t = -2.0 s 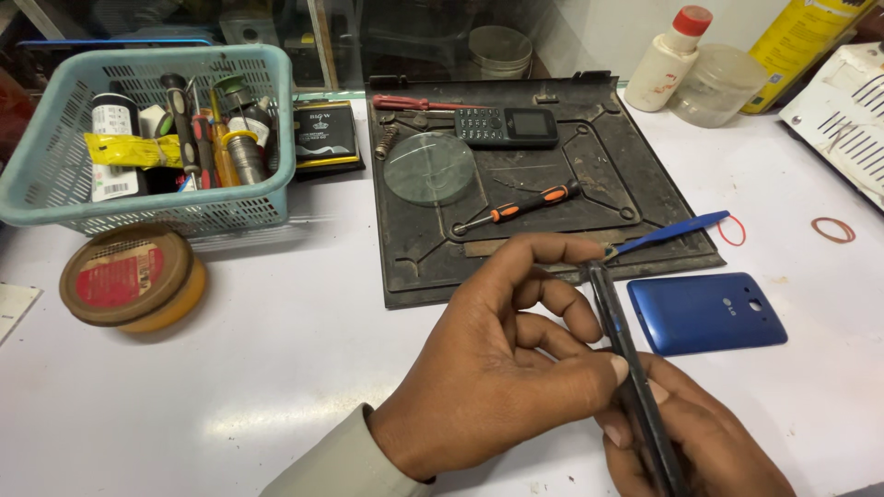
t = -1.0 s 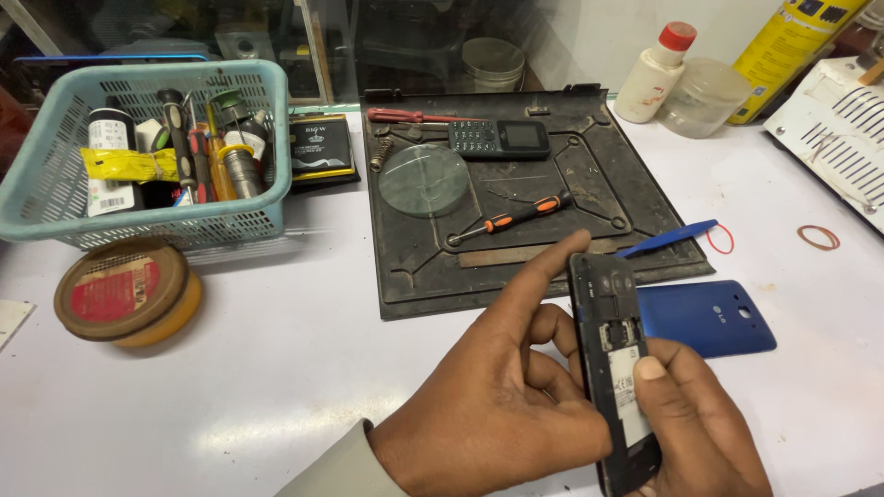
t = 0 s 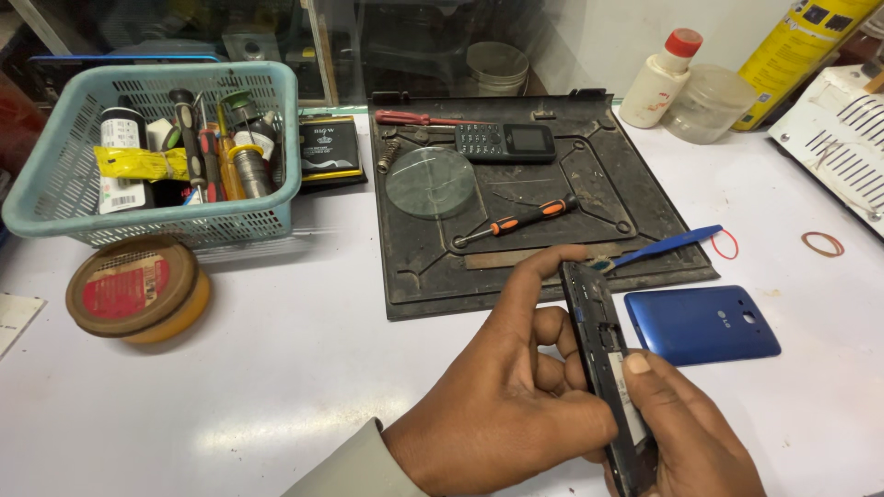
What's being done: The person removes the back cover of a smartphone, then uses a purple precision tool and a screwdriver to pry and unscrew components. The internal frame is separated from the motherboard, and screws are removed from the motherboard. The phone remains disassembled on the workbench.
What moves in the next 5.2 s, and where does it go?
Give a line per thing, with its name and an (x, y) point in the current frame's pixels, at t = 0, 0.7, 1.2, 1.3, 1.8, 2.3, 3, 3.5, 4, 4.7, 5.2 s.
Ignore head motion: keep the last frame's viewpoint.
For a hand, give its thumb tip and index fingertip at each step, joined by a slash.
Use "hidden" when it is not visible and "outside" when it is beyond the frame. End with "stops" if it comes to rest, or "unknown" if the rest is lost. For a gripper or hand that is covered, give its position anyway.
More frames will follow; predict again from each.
smartphone body with green motherboard: (606, 376) (605, 368) (599, 357) (602, 351) (610, 347) (584, 346) (563, 361) (561, 358) (570, 359) (589, 363) (592, 404)
black plastic inner phone frame: (610, 376) (610, 368) (603, 357) (605, 351) (613, 347) (588, 346) (588, 363) (599, 357) (588, 356) (589, 363) (595, 405)
left hand: (613, 422)/(583, 253) (606, 411)/(568, 252) (592, 401)/(559, 246) (593, 412)/(562, 252) (611, 362)/(580, 267) (599, 324)/(529, 252) (623, 369)/(578, 292) (618, 367)/(567, 293) (607, 363)/(559, 270) (517, 275)/(559, 294) (585, 371)/(589, 394)
right hand: (646, 368)/(628, 365) (638, 357)/(593, 367) (626, 340)/(580, 343) (636, 347)/(594, 361) (631, 351)/(582, 390) (625, 377)/(576, 377) (606, 428)/(586, 393) (621, 415)/(604, 386) (630, 439)/(618, 361) (638, 458)/(662, 340) (667, 420)/(645, 352)

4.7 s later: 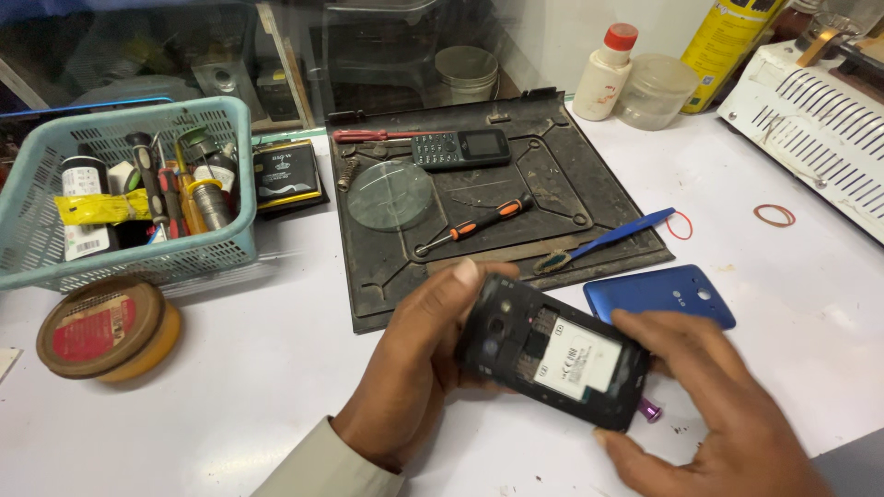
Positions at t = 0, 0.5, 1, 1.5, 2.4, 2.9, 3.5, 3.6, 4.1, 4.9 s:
smartphone body with green motherboard: (552, 353) (556, 392) (540, 383) (548, 386) (526, 356) (530, 360) (521, 361) (508, 350) (508, 348) (479, 311)
black plastic inner phone frame: (552, 353) (559, 393) (545, 384) (552, 387) (538, 355) (542, 359) (533, 363) (521, 352) (521, 350) (485, 313)
left hand: (469, 277)/(518, 290) (542, 361)/(553, 382) (545, 345)/(573, 356) (563, 331)/(586, 381) (535, 310)/(555, 320) (544, 326)/(536, 302) (522, 320)/(523, 310) (498, 305)/(526, 325) (474, 282)/(551, 318) (443, 264)/(514, 290)
right hand: (611, 439)/(622, 324) (632, 399)/(600, 337) (596, 354)/(607, 292) (599, 319)/(608, 298) (590, 346)/(596, 287) (539, 384)/(523, 345) (536, 388)/(521, 356) (532, 381)/(536, 368) (592, 377)/(588, 367) (639, 425)/(632, 391)

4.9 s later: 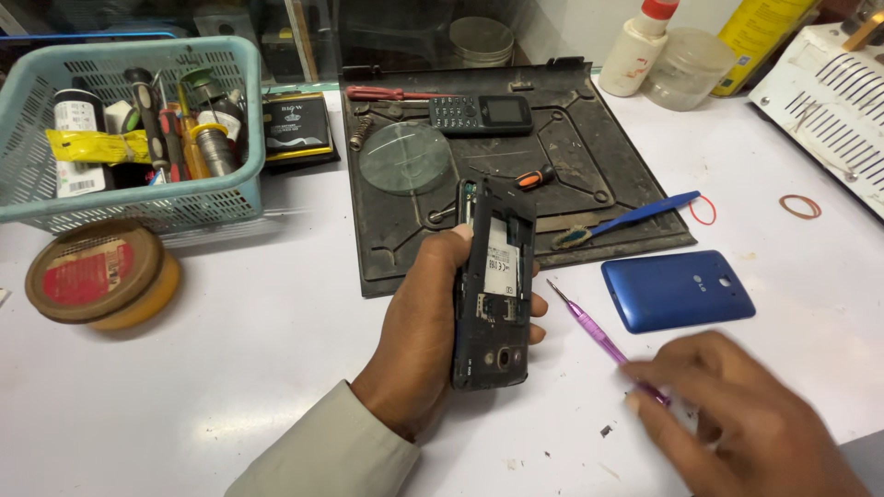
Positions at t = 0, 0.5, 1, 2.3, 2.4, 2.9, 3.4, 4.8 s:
purple precision screwdriver: (608, 345) (596, 343) (664, 314) (609, 423) (608, 426) (609, 397) (577, 412) (473, 400)
tiny black button piece: (605, 431) (567, 350) (567, 335) stops
left hand: (458, 232)/(528, 264) (438, 218)/(515, 249) (443, 221)/(520, 247) (452, 229)/(517, 263) (452, 230)/(513, 263) (454, 228)/(504, 264) (451, 233)/(499, 273) (439, 225)/(527, 256)
right hand: (640, 409)/(634, 376) (583, 352)/(585, 335) (681, 351)/(693, 335) (637, 465)/(666, 445) (652, 475)/(676, 457) (655, 411)/(671, 385) (611, 447)/(618, 434) (514, 470)/(513, 381)

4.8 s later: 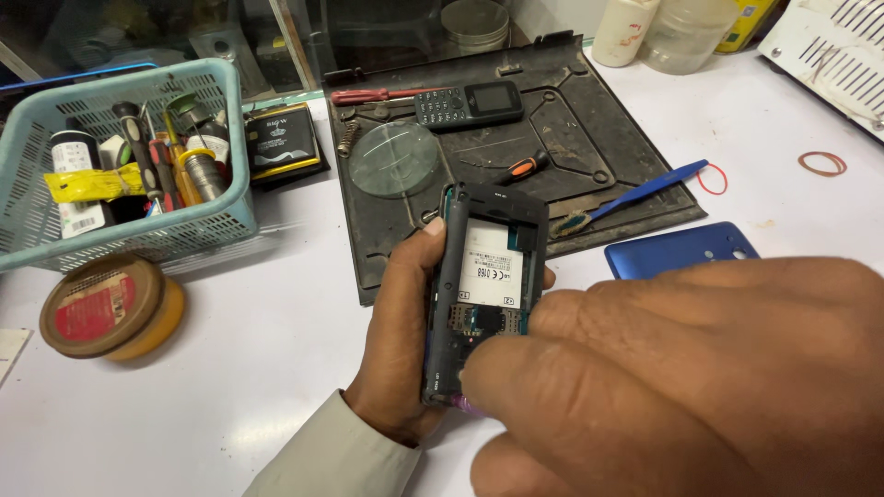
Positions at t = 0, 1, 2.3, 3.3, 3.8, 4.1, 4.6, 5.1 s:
smartphone body with green motherboard: (483, 293) (468, 277) (476, 288) stops
black plastic inner phone frame: (486, 294) (473, 278) (480, 289) stops
purple precision screwdriver: (467, 405) (583, 366) (630, 390) (612, 398) (627, 400) (629, 378) (625, 369) (607, 374)
left hand: (430, 225)/(524, 246) (429, 211)/(494, 246) (422, 213)/(520, 239) (420, 216)/(512, 232) (420, 217)/(510, 232) (423, 217)/(513, 234) stops
right hand: (511, 474)/(504, 384) (590, 414)/(599, 362) (658, 416)/(660, 370) (657, 428)/(636, 398) (655, 434)/(644, 379) (661, 409)/(650, 331) (666, 411)/(653, 292) (649, 408)/(659, 354)

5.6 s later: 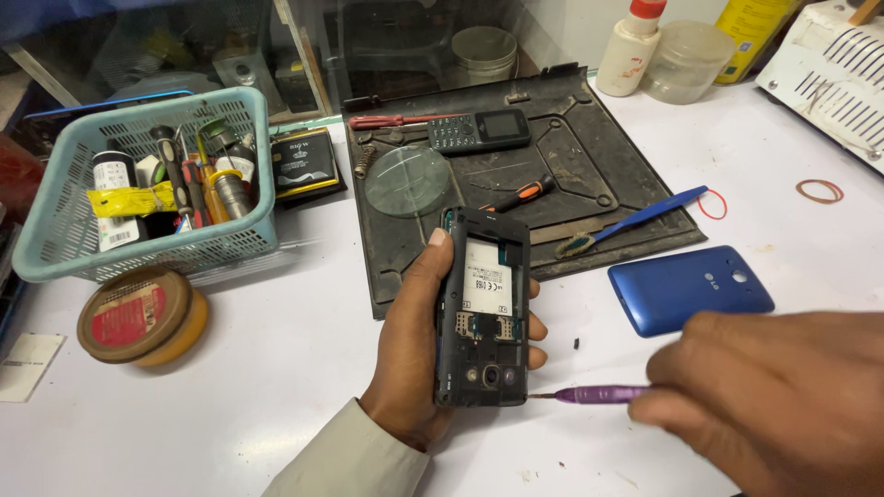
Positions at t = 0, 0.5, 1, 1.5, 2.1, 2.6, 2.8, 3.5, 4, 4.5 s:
smartphone body with green motherboard: (481, 306) (481, 305) (467, 294) (461, 297) (488, 303) (486, 306) (488, 308) (482, 314) (487, 313) (455, 296)
black plastic inner phone frame: (485, 308) (485, 306) (472, 294) (471, 297) (501, 303) (503, 305) (504, 307) (534, 307) (564, 312) (618, 313)
purple precision screwdriver: (622, 395) (618, 408) (651, 378) (599, 382) hidden hidden hidden hidden hidden (554, 312)
left hand: (437, 238)/(519, 259) (431, 237)/(514, 259) (417, 225)/(494, 252) (429, 229)/(487, 263) (466, 236)/(503, 270) (472, 240)/(504, 267) (480, 240)/(505, 269) (463, 238)/(494, 265) (452, 243)/(511, 272) (405, 225)/(470, 228)
right hand: (644, 416)/(654, 371) (644, 434)/(626, 412) (671, 397)/(680, 363) (578, 383)/(585, 336) (494, 374)/(497, 325) (507, 366)/(503, 325) (516, 341)/(503, 320) (537, 327)/(520, 334) (580, 317)/(535, 337) (664, 298)/(587, 324)

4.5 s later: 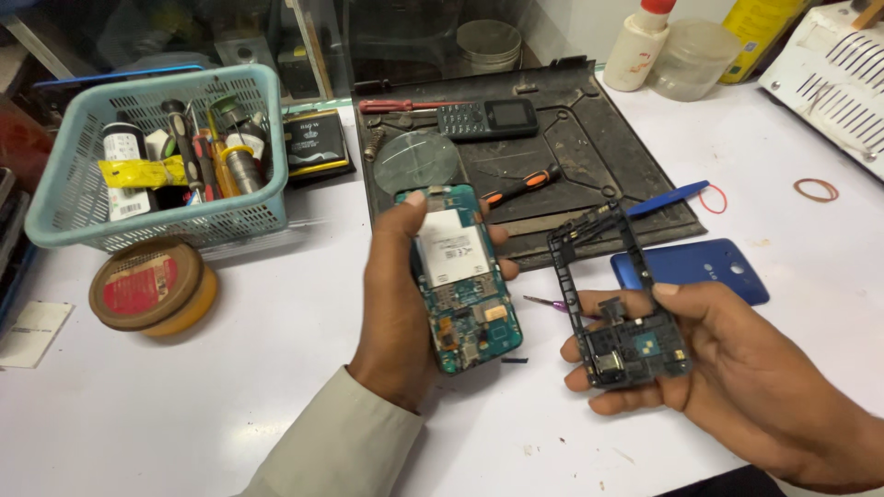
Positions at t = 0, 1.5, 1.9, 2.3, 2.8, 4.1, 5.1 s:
smartphone body with green motherboard: (460, 279) (318, 369) (319, 369) (313, 370) (307, 370) (279, 374) (287, 375)
black plastic inner phone frame: (617, 301) (463, 388) (463, 388) (463, 388) (461, 377) (416, 392) (416, 392)
thin black button strip: (514, 360) (514, 360) (555, 328) (548, 355) stops
left hand: (414, 207)/(476, 213) (267, 294)/(347, 295) (254, 294)/(344, 293) (245, 297)/(334, 291) (236, 295)/(328, 288) (194, 298)/(298, 287) (208, 308)/(304, 296)
right hand: (663, 288)/(586, 312) (544, 394)/(531, 369) (578, 358)/(585, 346) (578, 380)/(573, 358) (505, 461)/(527, 365) (575, 379)/(587, 373) (542, 263)/(536, 250)

